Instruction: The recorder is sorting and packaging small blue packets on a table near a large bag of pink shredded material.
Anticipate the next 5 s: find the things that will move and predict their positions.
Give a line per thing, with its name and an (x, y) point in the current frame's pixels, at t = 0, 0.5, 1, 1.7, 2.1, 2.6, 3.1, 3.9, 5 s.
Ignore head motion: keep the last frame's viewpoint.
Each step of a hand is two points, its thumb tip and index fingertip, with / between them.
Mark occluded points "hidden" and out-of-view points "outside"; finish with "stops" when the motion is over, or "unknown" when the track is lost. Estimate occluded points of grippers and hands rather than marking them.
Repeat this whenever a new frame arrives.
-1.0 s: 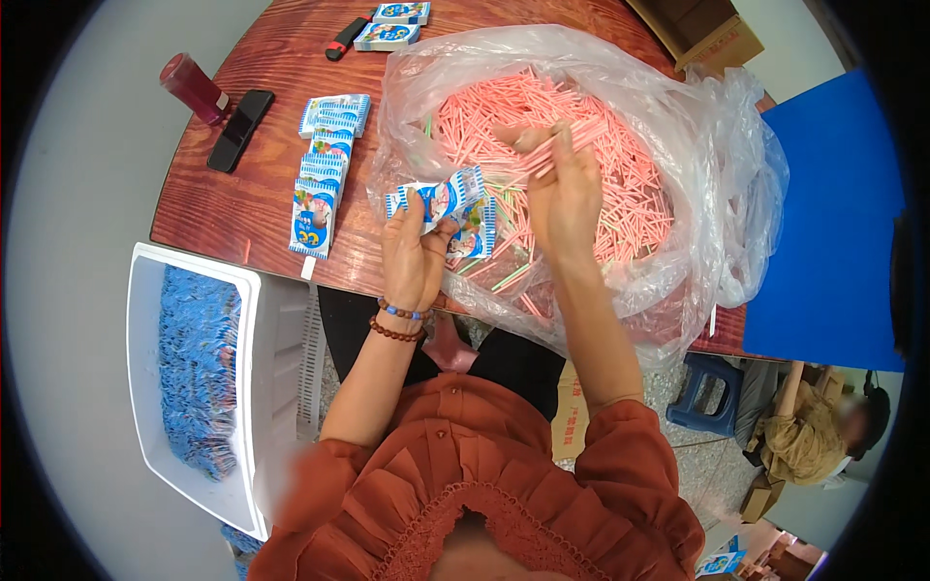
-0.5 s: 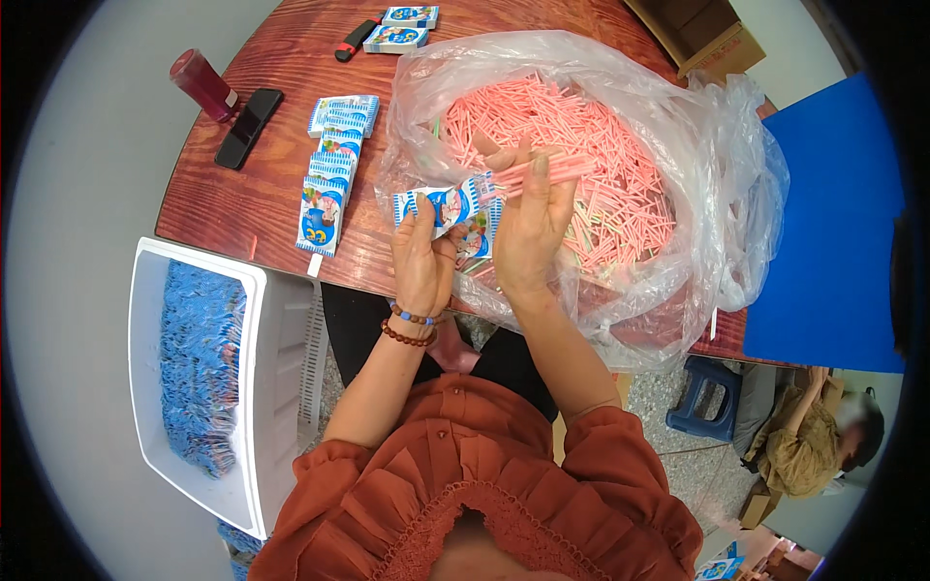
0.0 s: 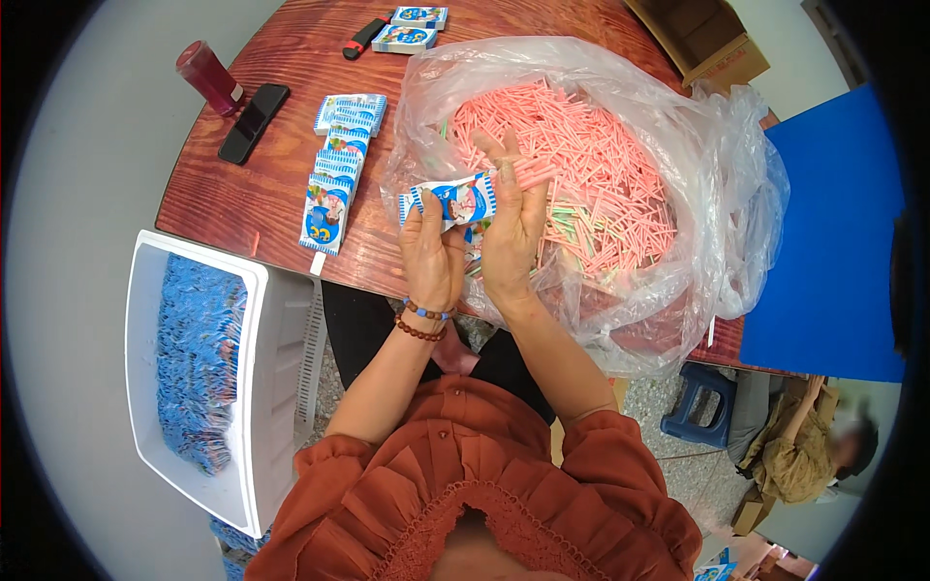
blue and white candy packet: (449, 202) (474, 188) (484, 176) (421, 201) (323, 219) (318, 222) (317, 231) stops
blue and white candy packet: (472, 238) (472, 238) (472, 238) (472, 238) (472, 238) (466, 232) (469, 219) (460, 226) (450, 225)
left hand: (427, 194)/(446, 183) (448, 185)/(464, 179) (452, 178)/(469, 168) (414, 205)/(407, 175) (316, 220)/(316, 215) (317, 208)/(291, 198) (387, 214)/(365, 187) (453, 214)/(456, 205) (425, 210)/(447, 217)
right hand: (514, 168)/(492, 145) (529, 166)/(513, 131) (563, 174)/(539, 160) (445, 186)/(442, 196) (503, 189)/(508, 202) (500, 216)/(501, 191) (494, 218)/(498, 212) (484, 217)/(479, 217) (485, 255)/(473, 236)

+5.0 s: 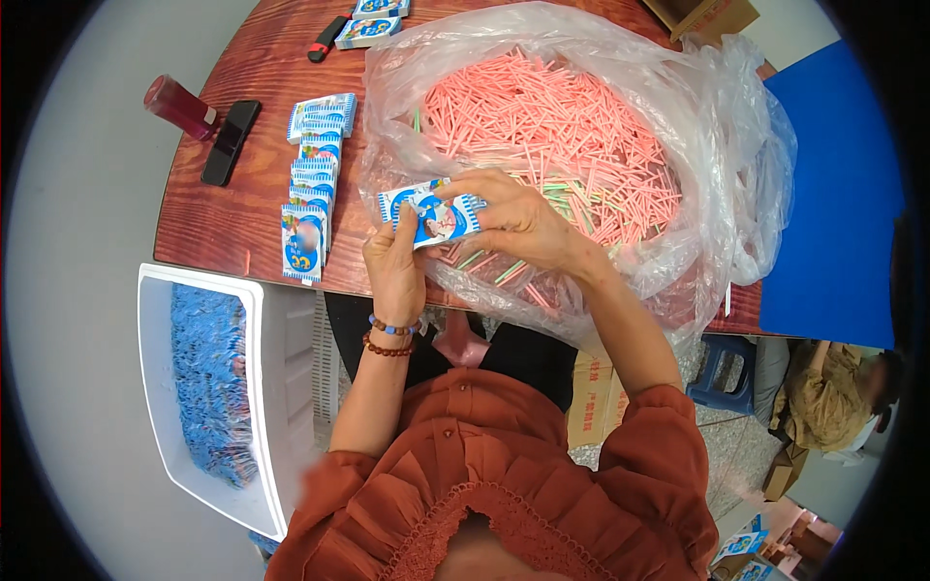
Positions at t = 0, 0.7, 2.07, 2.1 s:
left hand: (404, 207)/(429, 210) (386, 209)/(409, 211) (402, 203)/(422, 202) (402, 201)/(422, 201)
right hand: (470, 247)/(455, 229) (499, 109)/(506, 97) (557, 75)/(546, 81) (566, 72)/(554, 77)

